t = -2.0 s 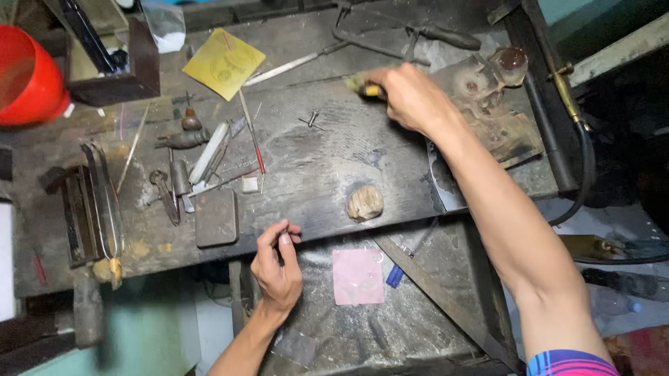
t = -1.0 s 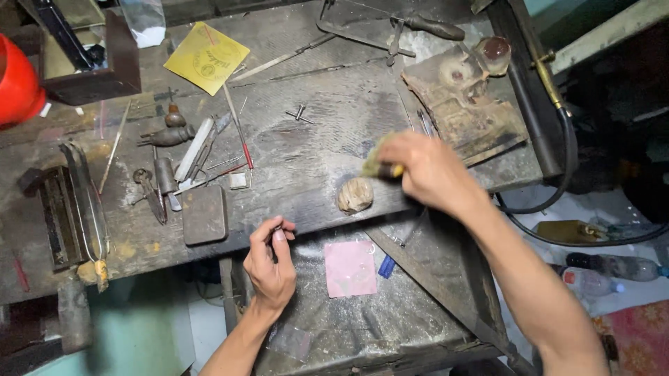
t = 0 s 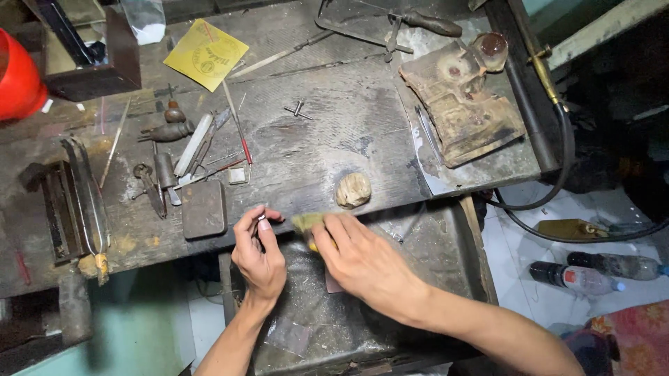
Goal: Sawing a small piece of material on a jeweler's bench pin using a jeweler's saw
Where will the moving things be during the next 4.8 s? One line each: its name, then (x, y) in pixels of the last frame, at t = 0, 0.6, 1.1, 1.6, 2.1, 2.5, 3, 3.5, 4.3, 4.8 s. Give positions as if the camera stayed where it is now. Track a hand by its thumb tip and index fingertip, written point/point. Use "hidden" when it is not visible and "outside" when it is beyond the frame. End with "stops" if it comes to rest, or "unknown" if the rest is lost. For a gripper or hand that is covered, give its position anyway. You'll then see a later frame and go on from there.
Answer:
short yellow-handled brush: (311, 227) (303, 183) (298, 234) (327, 225) (405, 203) (392, 212) (347, 245) (416, 152) (337, 121) (349, 117)
jeweler's saw: (385, 26) (385, 26) (385, 26) (385, 26) (385, 26) (385, 26) (385, 26) (385, 26) (382, 16) (438, 67)
small silvery metal strip: (261, 217) (255, 215) (247, 219) (254, 219) hidden hidden hidden (326, 248) (320, 229) (316, 217)
left hand: (261, 221)/(262, 209) (255, 221)/(253, 208) (247, 223)/(238, 211) (257, 226)/(248, 214) (269, 227)/(267, 211) (281, 229)/(290, 215) (319, 251)/(321, 225) (328, 248)/(331, 231) (325, 224)/(323, 218) (327, 139)/(338, 133)
right hand: (331, 244)/(319, 225) (313, 204)/(289, 178) (313, 233)/(320, 242) (348, 247)/(324, 229) (443, 230)/(400, 207) (411, 234)/(380, 215) (364, 261)/(362, 247) (427, 157)/(441, 133) (444, 23)/(429, 37) (491, 100)/(490, 73)

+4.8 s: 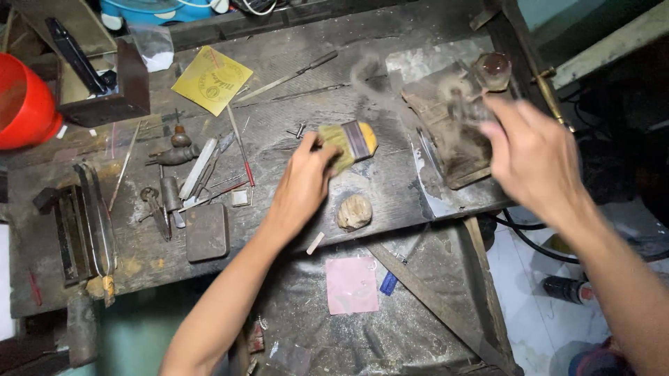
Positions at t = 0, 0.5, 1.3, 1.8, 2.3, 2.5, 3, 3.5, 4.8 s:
short yellow-handled brush: (347, 143) (345, 83) stops
jeweler's saw: (434, 96) (469, 267) (412, 252) (400, 253) (367, 265) (362, 269) (360, 271) (353, 277) (400, 259)
white wax stick: (199, 168) (199, 168) (199, 168) (195, 164) (347, 289) (338, 275) (331, 273) (328, 268) (219, 169)
left hand: (326, 164)/(337, 158) (327, 169)/(301, 190) (228, 214)/(224, 197) (185, 179)/(188, 175) (336, 289)/(351, 276) (325, 282)/(340, 266) (316, 280)/(335, 266) (314, 277)/(331, 266) (216, 185)/(208, 170)
right hand: (489, 126)/(487, 100) (453, 339)/(462, 307) (407, 315)/(419, 275) (401, 314)/(415, 280) (386, 323)/(391, 298) (380, 325)/(387, 307) (379, 324)/(381, 310) (375, 329)/(375, 309) (397, 315)/(411, 290)

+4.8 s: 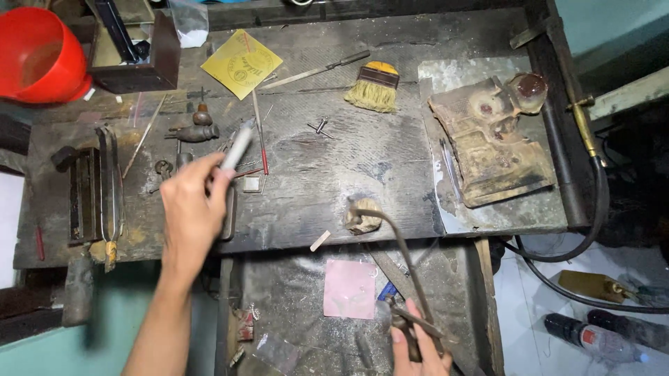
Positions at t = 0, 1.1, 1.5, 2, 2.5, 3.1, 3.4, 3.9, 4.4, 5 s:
jeweler's saw: (403, 274) (416, 249) (404, 249) (352, 233) (344, 228) (345, 226) (345, 226) (347, 227) (360, 244) (351, 215)
small silvery metal strip: (320, 240) (322, 233) (341, 215) (351, 219) stops
left hand: (229, 171)/(224, 155) (325, 242)/(323, 225) (337, 217)/(341, 212) (344, 220)/(354, 218) (347, 219)/(351, 220) stops
right hand: (392, 330)/(410, 307) (406, 321)/(427, 284) (398, 324)/(416, 284) (382, 284)/(380, 259) (373, 275)/(371, 251) (375, 275)/(370, 250) (373, 273)/(370, 249) (371, 278)/(370, 252) (381, 299)/(380, 272) (368, 270)/(369, 241)

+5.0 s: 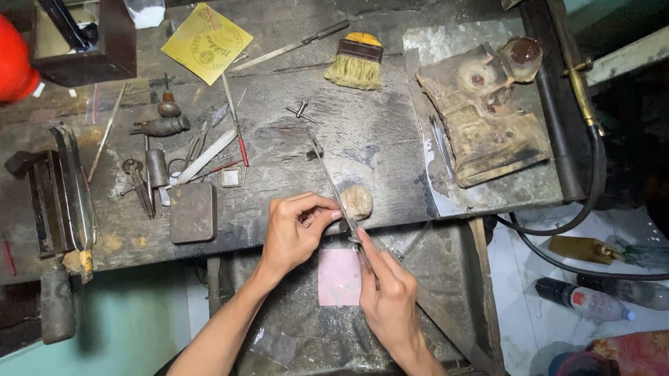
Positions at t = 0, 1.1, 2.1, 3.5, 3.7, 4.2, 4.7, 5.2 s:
jeweler's saw: (341, 205) (362, 244) (363, 248) (362, 245) (342, 208) (349, 219) (356, 235) (363, 247)
right hand: (362, 260)/(362, 231) (383, 302)/(383, 273) (386, 306)/(386, 278) (383, 300)/(383, 272) (363, 262)/(364, 233) (369, 276)/(370, 245) (380, 297)/(379, 258) (390, 310)/(389, 277)

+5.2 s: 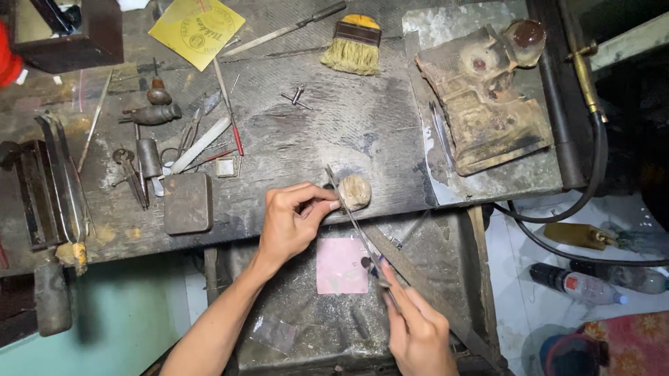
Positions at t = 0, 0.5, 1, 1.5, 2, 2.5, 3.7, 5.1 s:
jeweler's saw: (362, 237) (363, 240) (357, 228) (346, 206) (342, 201) (350, 211) (341, 200) (350, 217)
right hand: (389, 300)/(388, 267) (386, 302)/(386, 270) (376, 288)/(378, 257) (363, 265)/(367, 234) (362, 259)/(365, 228) (368, 270)/(369, 238) (359, 256)/(361, 221) (374, 283)/(372, 240)

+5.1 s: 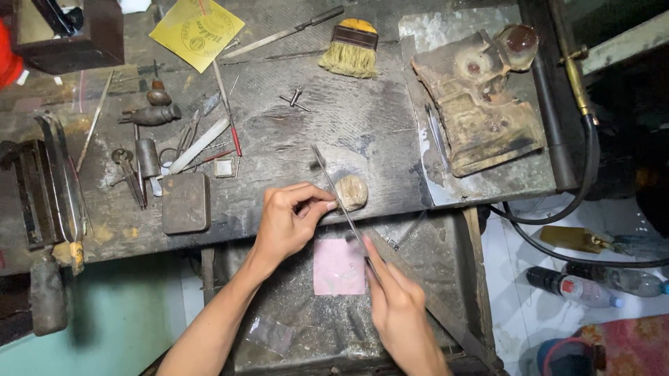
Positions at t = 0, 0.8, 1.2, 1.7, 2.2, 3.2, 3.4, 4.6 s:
jeweler's saw: (347, 215) (341, 204) (340, 202) (348, 216) (356, 230) (346, 209) (354, 226) (348, 214)
right hand: (371, 281)/(368, 238) (365, 264)/(363, 231) (363, 263)/(363, 228) (372, 276)/(372, 244) (381, 290)/(379, 257) (366, 268)/(366, 230) (380, 293)/(376, 247) (370, 276)/(368, 234)

